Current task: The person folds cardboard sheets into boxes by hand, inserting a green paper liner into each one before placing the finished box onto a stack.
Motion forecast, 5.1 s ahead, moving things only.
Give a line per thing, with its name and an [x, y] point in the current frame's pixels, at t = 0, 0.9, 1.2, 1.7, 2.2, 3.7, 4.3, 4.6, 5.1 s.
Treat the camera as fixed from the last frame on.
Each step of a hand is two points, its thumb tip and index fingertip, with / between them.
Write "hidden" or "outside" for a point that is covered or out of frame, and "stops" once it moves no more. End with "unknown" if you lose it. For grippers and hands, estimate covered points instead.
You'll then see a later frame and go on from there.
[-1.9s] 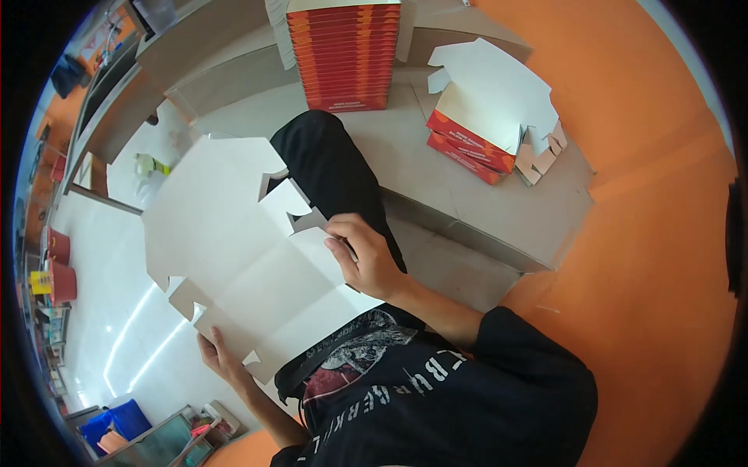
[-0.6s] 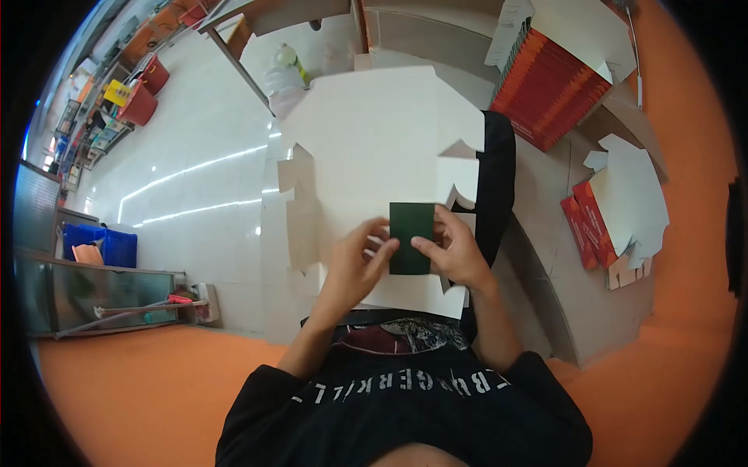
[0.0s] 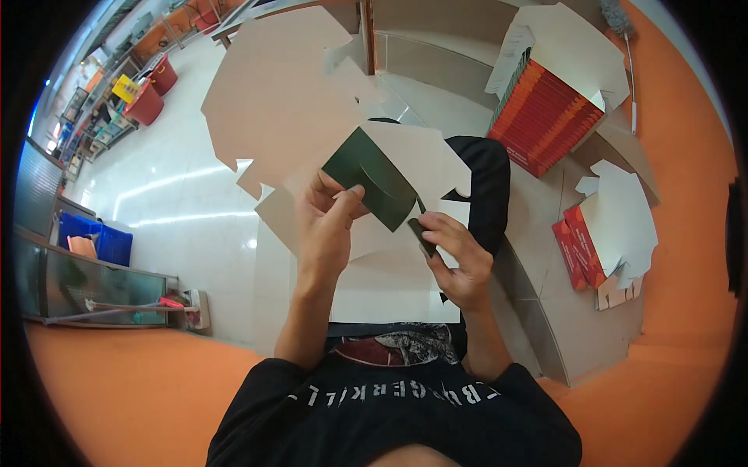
red, green and white cardboard box: [321, 146] [364, 159] [404, 144] [388, 151] [412, 136] [348, 110] [461, 187] [451, 157] [416, 93]
left hand: [358, 184]/[348, 189] [418, 270]/[418, 231] [351, 232]/[358, 227] [413, 200]/[415, 184] [400, 168]/[409, 157] [378, 146]/[380, 132] [324, 180]/[335, 170] [336, 157]/[334, 152] [329, 144]/[335, 129]
right hand: [420, 251]/[426, 227] [471, 188]/[474, 174] [503, 142]/[486, 146] [433, 214]/[443, 190] [462, 174]/[479, 142] [416, 181]/[424, 140] [528, 124]/[515, 112] [517, 129]/[513, 122] [467, 159]/[483, 98]

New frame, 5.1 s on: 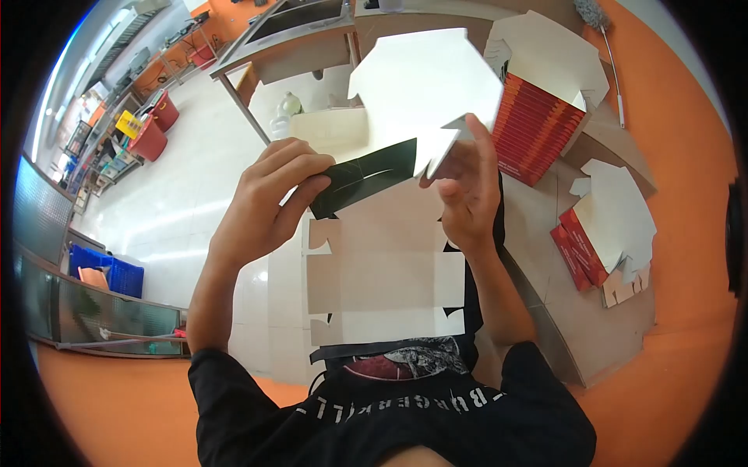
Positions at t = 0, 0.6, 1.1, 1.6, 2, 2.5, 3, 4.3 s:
red, green and white cardboard box: [392, 128] [384, 131] [381, 161] [452, 178] [423, 183] [582, 175] [625, 217] [612, 221]
left hand: [323, 179]/[327, 166] [335, 186]/[342, 171] [338, 196]/[346, 177] [426, 243]/[416, 192] [316, 224]/[315, 167] [364, 222]/[350, 168] [309, 250]/[298, 230] [304, 247]/[301, 234]
right hand: [441, 180]/[453, 124] [403, 175]/[425, 144] [395, 203]/[403, 167] [415, 260]/[451, 180] [454, 257]/[478, 185] [574, 237]/[612, 201] [620, 255]/[642, 244] [606, 259]/[631, 243]

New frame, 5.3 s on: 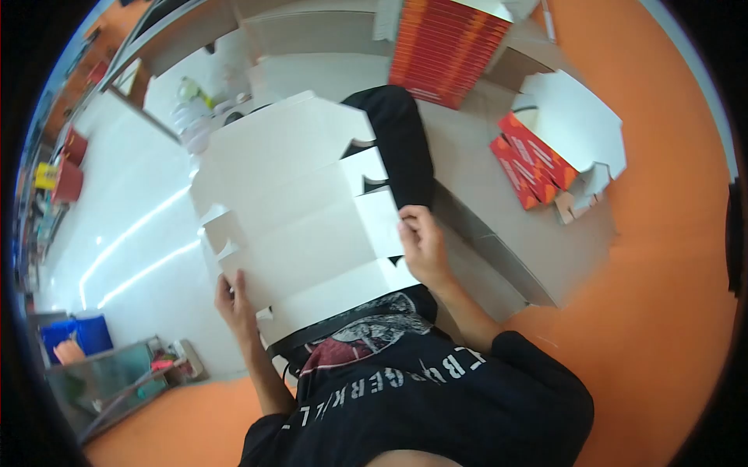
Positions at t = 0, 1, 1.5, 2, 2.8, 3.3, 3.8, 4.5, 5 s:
red, green and white cardboard box: [298, 216] [291, 222] [256, 195] [271, 163] [177, 159] [191, 157] [224, 185] [250, 172] [253, 170]
left hand: [237, 270]/[241, 271] [223, 277]/[214, 267] [230, 294]/[216, 271] [239, 235]/[206, 225] [227, 194]/[222, 199] [242, 193]/[238, 173] [301, 214]/[290, 182] [241, 217]/[245, 207] [253, 211]/[260, 192]
right hand: [400, 223]/[403, 213] [359, 254]/[341, 227] [298, 249]/[295, 240] [304, 207]/[300, 189] [309, 225]/[291, 197] [310, 229]/[296, 184] [318, 216]/[320, 151] [373, 167]/[362, 140] [341, 185]/[344, 165]

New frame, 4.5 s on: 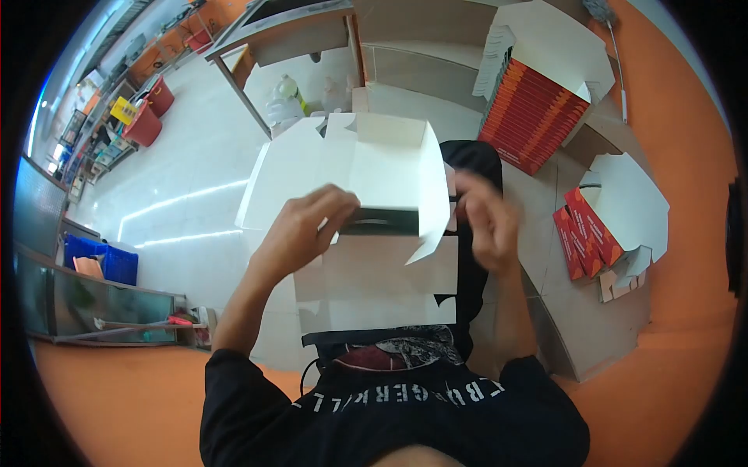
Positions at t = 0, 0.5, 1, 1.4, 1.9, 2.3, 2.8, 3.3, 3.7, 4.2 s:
red, green and white cardboard box: [356, 181] [361, 179] [341, 198] [350, 175] [343, 153] [340, 169] [427, 175] [433, 121] [407, 146] [387, 133]
left hand: [345, 213]/[351, 206] [357, 211]/[367, 199] [368, 210]/[376, 198] [358, 168]/[351, 143] [348, 159]/[353, 148] [383, 202]/[381, 168] [366, 223]/[371, 176] [331, 178]/[333, 166] [339, 168]/[357, 141] [365, 175]/[364, 148]
right hand: [462, 206]/[458, 183] [437, 212]/[447, 197] [424, 209]/[424, 185] [380, 231]/[397, 200] [406, 221]/[385, 189] [412, 213]/[404, 177] [477, 150]/[488, 110] [497, 162]/[484, 154] [421, 171]/[440, 128] [412, 188]/[417, 153]

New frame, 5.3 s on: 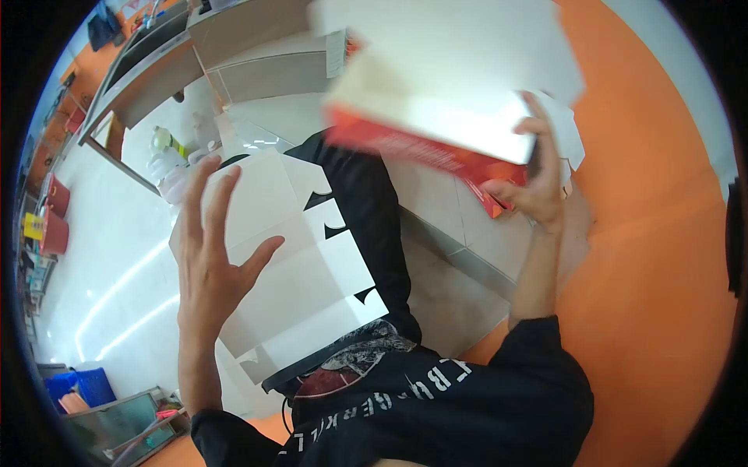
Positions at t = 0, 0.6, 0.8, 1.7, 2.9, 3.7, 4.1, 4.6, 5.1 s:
red, green and white cardboard box: [450, 99] [529, 110] [531, 125] [519, 139] stops
red, green and white cardboard box: [286, 266] [286, 266] [286, 266] [273, 270] [253, 235] [267, 223] [251, 211] [139, 176] [166, 204]
left hand: [265, 240]/[236, 169] [273, 247]/[266, 218] [271, 250]/[268, 221] [217, 327]/[202, 312] [192, 337]/[191, 321] [275, 303]/[272, 287] [264, 273]/[255, 249] [172, 243]/[154, 236] [224, 233]/[217, 232]
right hand: [478, 187]/[514, 127] [530, 154]/[555, 144] [532, 166]/[551, 160] [345, 265]/[353, 258] [355, 252]/[344, 239] [321, 261]/[322, 260] [287, 257]/[276, 243] [273, 301]/[264, 246] [263, 254]/[250, 219]

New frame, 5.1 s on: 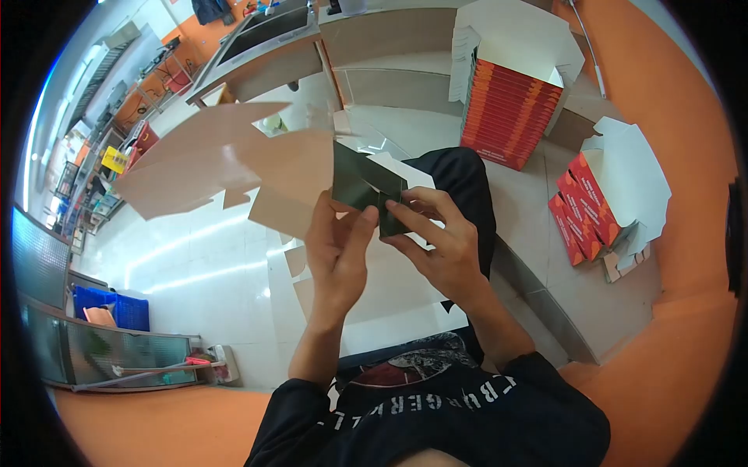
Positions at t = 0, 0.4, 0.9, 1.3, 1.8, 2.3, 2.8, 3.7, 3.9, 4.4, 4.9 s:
red, green and white cardboard box: [286, 175] [296, 174] [348, 152] [352, 183] [366, 175] [341, 179] [332, 160] [436, 211] [428, 212] [371, 146] [383, 183]
left hand: [367, 209]/[360, 207] [379, 222]/[374, 221] [381, 259]/[383, 224] [330, 244]/[335, 231] [352, 209]/[366, 198] [339, 163]/[351, 144] [316, 133]/[324, 125] [315, 219]/[327, 211] [309, 242]/[322, 234] [324, 228]/[320, 221] [335, 222]/[340, 198]
right hand: [389, 238]/[391, 204] [393, 241]/[403, 207] [471, 159]/[467, 157] [456, 147]/[470, 123] [423, 185]/[440, 168] [413, 187]/[429, 147] [371, 230]/[366, 193] [471, 131]/[457, 113] [453, 125]/[442, 123] [473, 169]/[474, 137] [409, 189]/[427, 154]

